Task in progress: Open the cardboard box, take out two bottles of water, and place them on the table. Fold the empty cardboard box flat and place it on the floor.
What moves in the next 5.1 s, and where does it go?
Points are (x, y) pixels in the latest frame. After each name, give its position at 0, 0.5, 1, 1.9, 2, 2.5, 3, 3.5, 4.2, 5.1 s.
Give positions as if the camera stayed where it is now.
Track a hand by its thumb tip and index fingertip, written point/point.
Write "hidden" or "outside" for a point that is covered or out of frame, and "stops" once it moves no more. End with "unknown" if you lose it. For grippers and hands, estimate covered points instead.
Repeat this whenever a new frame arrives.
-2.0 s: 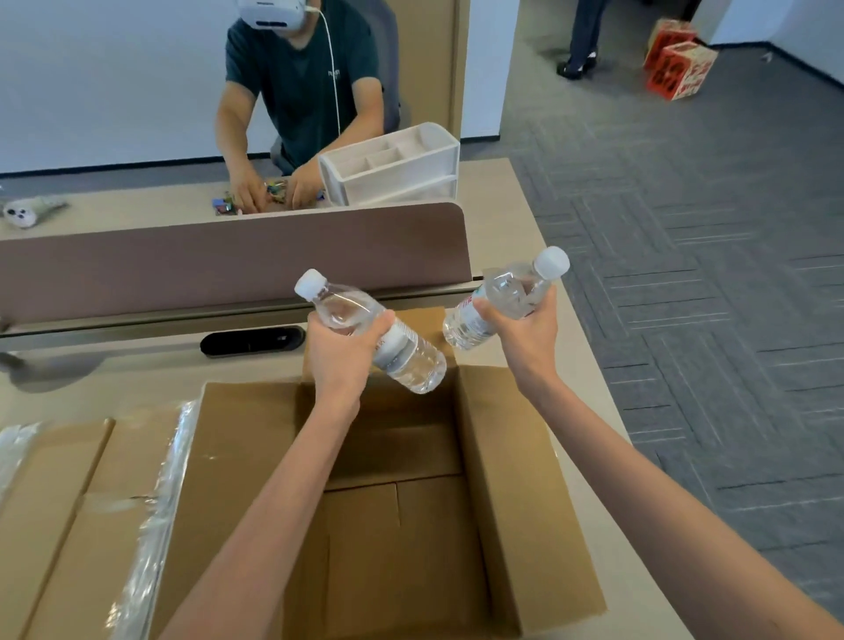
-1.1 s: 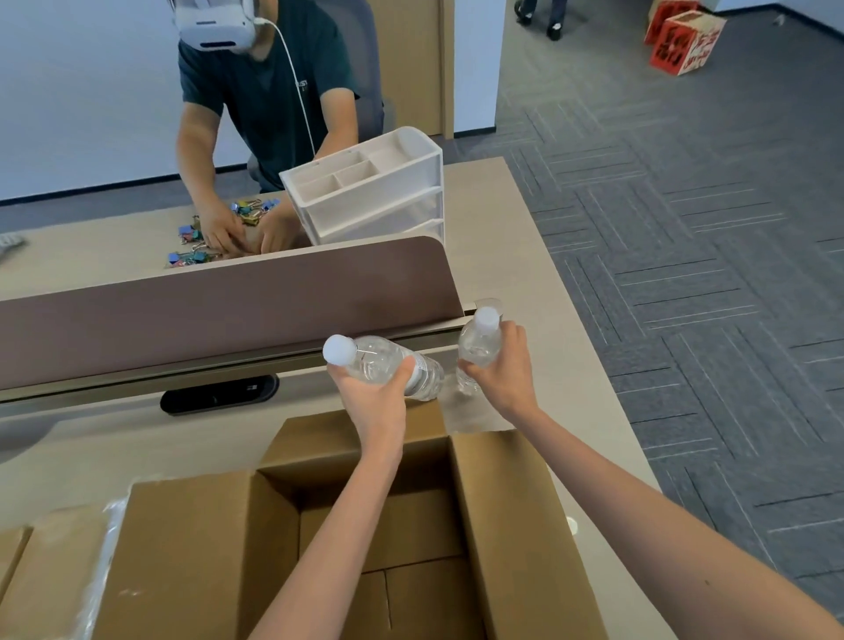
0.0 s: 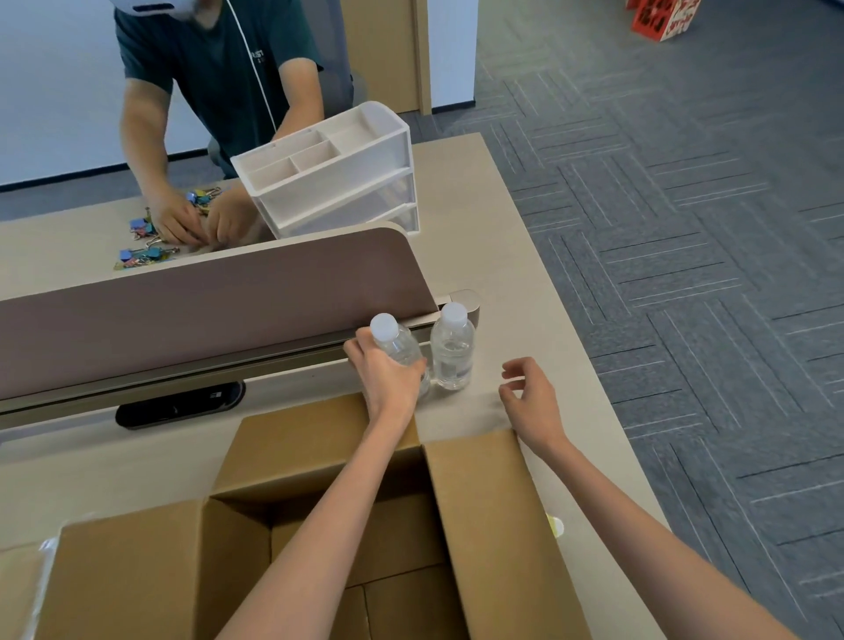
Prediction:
clear water bottle with white cap: (401, 351) (410, 350) (405, 368) stops
small plain cardboard box: (340, 561) (340, 561) (340, 561) (337, 588) (337, 590) (337, 597) (330, 586) (359, 616) outside outside
yellow utility knife: (554, 525) (554, 525) (554, 525) (536, 508) (543, 503) (575, 503) (599, 573) outside outside outside
left hand: (424, 362)/(384, 336) (440, 366)/(391, 341) (433, 390)/(383, 352) (463, 471)/(423, 427) (468, 481)/(421, 424) (509, 567)/(448, 540) outside outside unknown
right hand: (507, 387)/(506, 370) (519, 417)/(508, 409) (545, 464)/(526, 460) (559, 533)/(554, 513) (560, 529)/(559, 512) (584, 529)/(578, 514) (604, 606)/(605, 587) outside outside outside

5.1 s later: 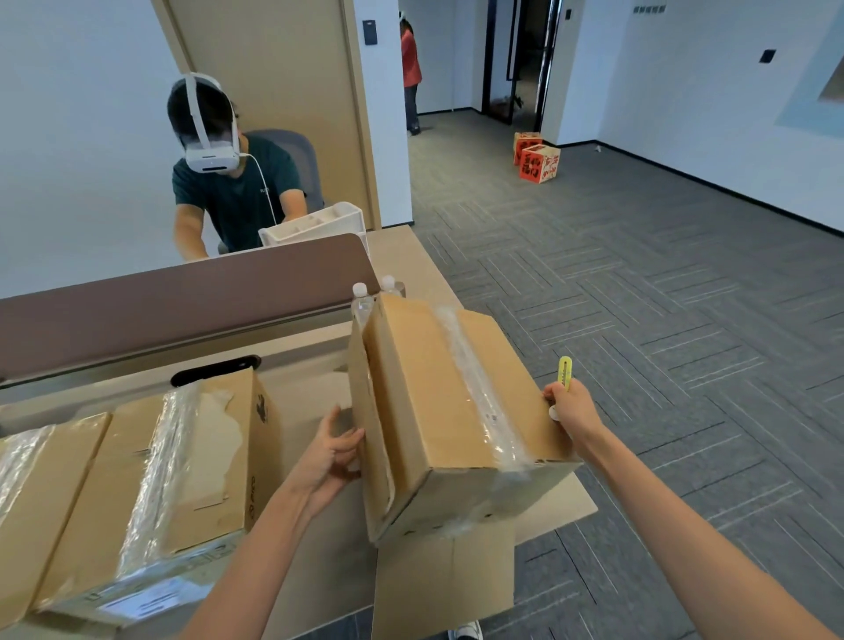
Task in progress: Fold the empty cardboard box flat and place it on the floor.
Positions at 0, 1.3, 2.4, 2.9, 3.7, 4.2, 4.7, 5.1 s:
small plain cardboard box: (455, 416) (428, 456) (423, 448) (413, 458) (418, 461) (420, 458) stops
yellow utility knife: (563, 379) (452, 371) (410, 357) (401, 357) (408, 380) (417, 404) (432, 451) (447, 495)
left hand: (368, 434)/(352, 402) (377, 418)/(335, 394) (391, 370)/(385, 367) (385, 370)/(386, 369) stops
right hand: (554, 388)/(547, 392) (453, 380)/(455, 392) (418, 358)/(414, 352) (414, 358)/(409, 349) (422, 380)/(419, 372) (426, 406)/(427, 400) (437, 454)/(440, 441) (463, 507)/(457, 479)

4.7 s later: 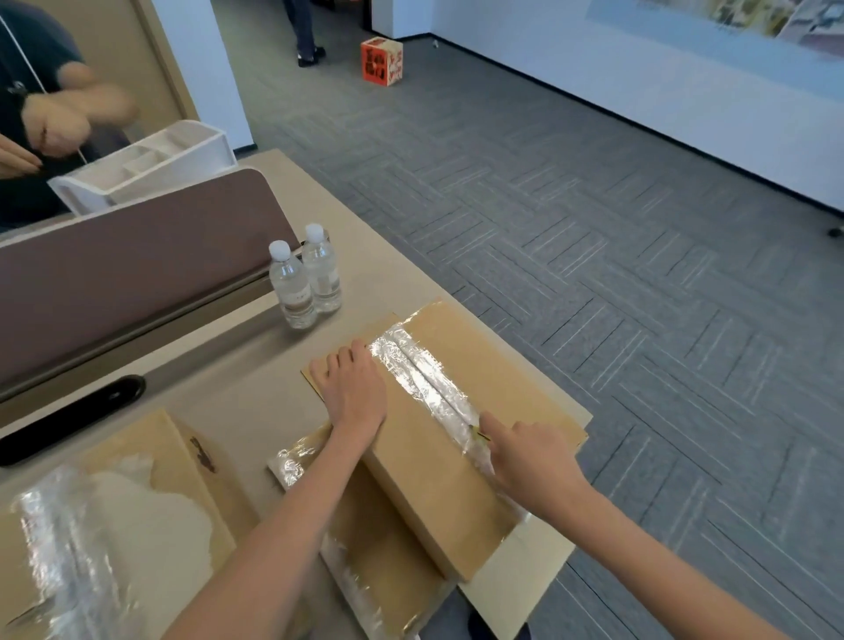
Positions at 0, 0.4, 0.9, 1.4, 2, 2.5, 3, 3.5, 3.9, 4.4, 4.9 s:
small plain cardboard box: (442, 435) (438, 433) (449, 436) (452, 441) (464, 447) (470, 444) (470, 445) (460, 441) (455, 437) (445, 430) (449, 438)
yellow utility knife: (481, 434) (522, 478) (527, 482) (536, 490) (571, 520) (584, 522) (575, 541) (554, 536) (539, 527) (541, 506) (543, 505)
left hand: (360, 363)/(360, 356) (362, 357)/(359, 352) (427, 392)/(418, 356) (477, 474)/(464, 427) (482, 476)/(467, 429) (498, 495)/(478, 442) (525, 544)/(495, 520) (486, 535)/(491, 517) (477, 538)/(483, 526) (455, 540)/(469, 529) (491, 516)/(480, 503)
right hand: (492, 436)/(483, 419) (550, 486)/(524, 456) (555, 487)/(528, 459) (542, 484)/(527, 470) (575, 517)/(557, 503) (585, 527)/(576, 516) (566, 549)/(564, 536) (547, 547)/(544, 529) (534, 534)/(535, 525) (539, 513)/(541, 502) (552, 505)/(545, 519)

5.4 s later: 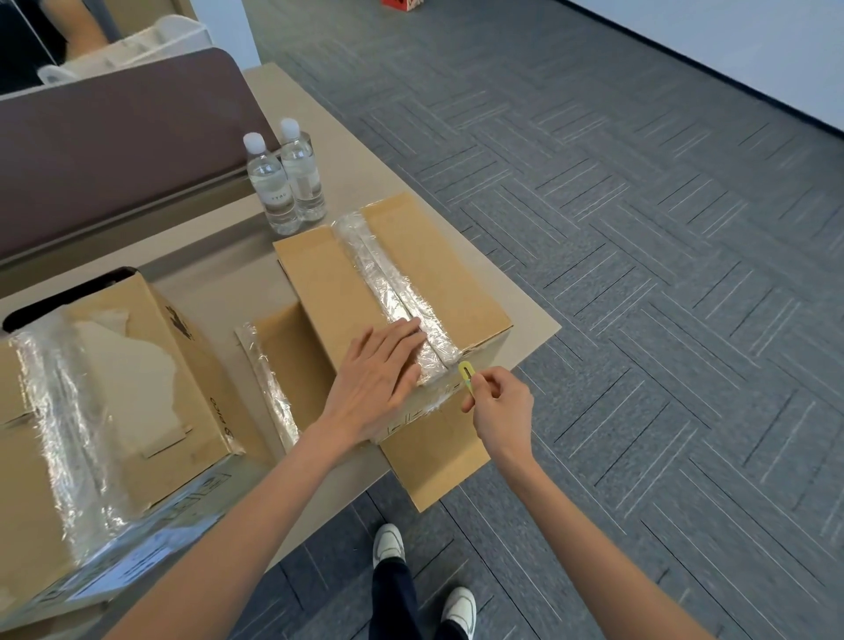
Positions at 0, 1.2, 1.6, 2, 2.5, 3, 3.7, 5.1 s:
small plain cardboard box: (392, 303) (398, 316) (392, 311) (398, 307) (389, 289) (384, 284) (378, 280) (382, 276)
yellow utility knife: (468, 376) (477, 345) (423, 254) (376, 197) (340, 205) (334, 207) (336, 201) (352, 190)
left hand: (415, 365)/(420, 335) (419, 358)/(423, 337) (392, 273)/(388, 287) (344, 230)/(338, 227) (337, 225)/(318, 226) (337, 225)/(314, 224) (337, 225)/(315, 228) (309, 204)/(319, 222)
right hand: (479, 376)/(467, 387) (482, 350)/(477, 356) (428, 256)/(426, 263) (375, 199)/(376, 204) (343, 202)/(346, 205) (339, 203)/(344, 204) (339, 198)/(343, 195) (352, 188)/(355, 197)

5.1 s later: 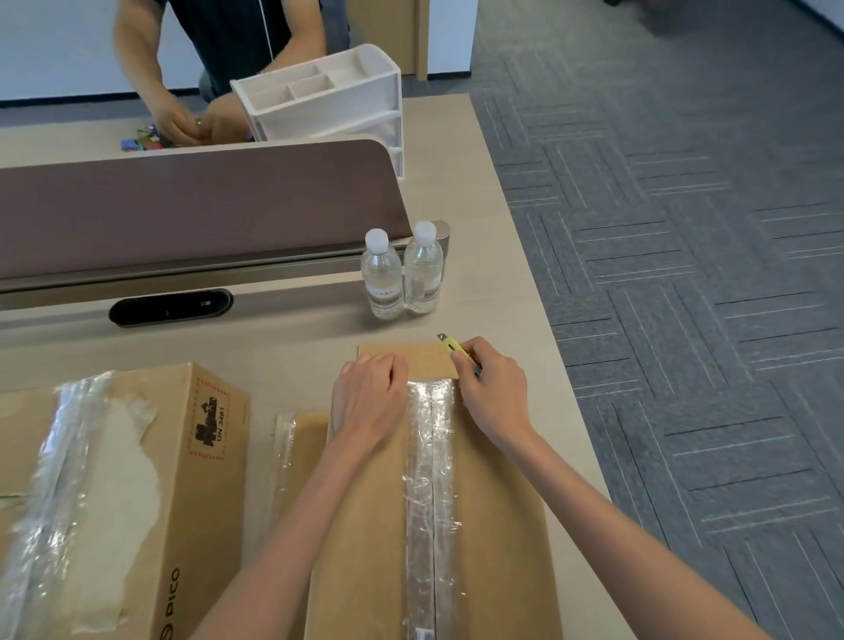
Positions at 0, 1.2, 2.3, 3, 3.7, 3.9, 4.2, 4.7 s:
small plain cardboard box: (433, 508) (373, 508) (395, 511) (409, 497) (411, 495) stops
left hand: (395, 356)/(392, 391) (261, 344)/(283, 363) (421, 375)/(410, 402) (465, 401)/(451, 418) (461, 400)/(455, 415) (462, 399)/(457, 414) (459, 402)/(458, 413) (470, 401)/(458, 425)
right hand: (457, 350)/(458, 358) (459, 347)/(461, 359) (466, 346)/(462, 339) (453, 358)/(455, 355) (446, 352)/(448, 350) (443, 354)/(445, 352) (458, 358)/(460, 356) (481, 356)/(485, 358)

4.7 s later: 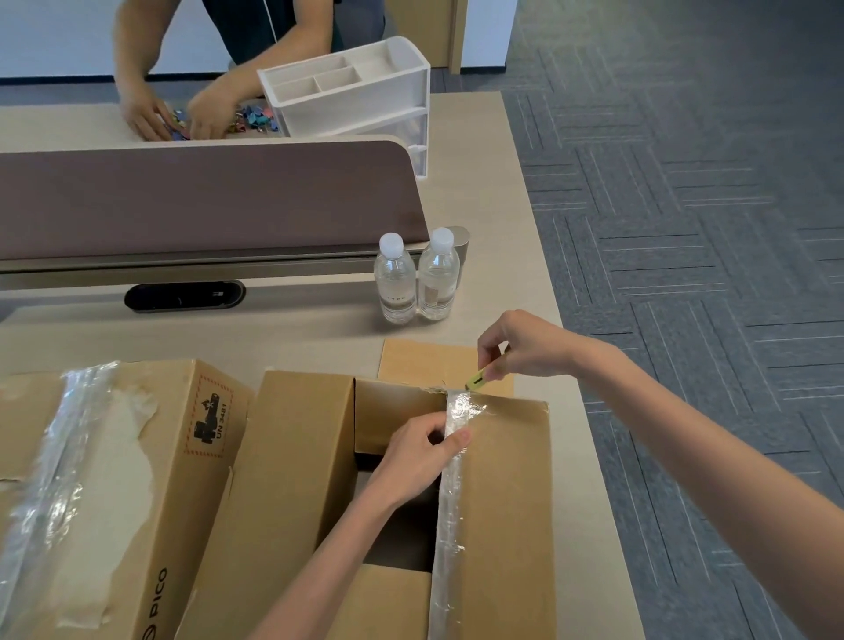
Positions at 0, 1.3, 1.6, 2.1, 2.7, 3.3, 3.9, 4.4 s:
small plain cardboard box: (409, 512) (393, 522) (413, 528) (431, 521) (415, 516) (406, 520) (400, 507) (402, 503)
yellow utility knife: (477, 380) (546, 459) (567, 476) hidden hidden hidden hidden hidden
left hand: (475, 424)/(461, 446) (433, 395)/(431, 424) (480, 400)/(496, 398) (531, 488)/(560, 463) (421, 489)/(456, 420) (395, 477)/(413, 422) (314, 333)/(316, 269) (343, 379)/(327, 320)
right hand: (490, 375)/(495, 379) (561, 463)/(565, 437) (602, 413)/(589, 405) (628, 423)/(623, 419) (555, 454)/(560, 437) (525, 422)/(518, 415) (495, 368)/(493, 355) (474, 380)/(483, 337)

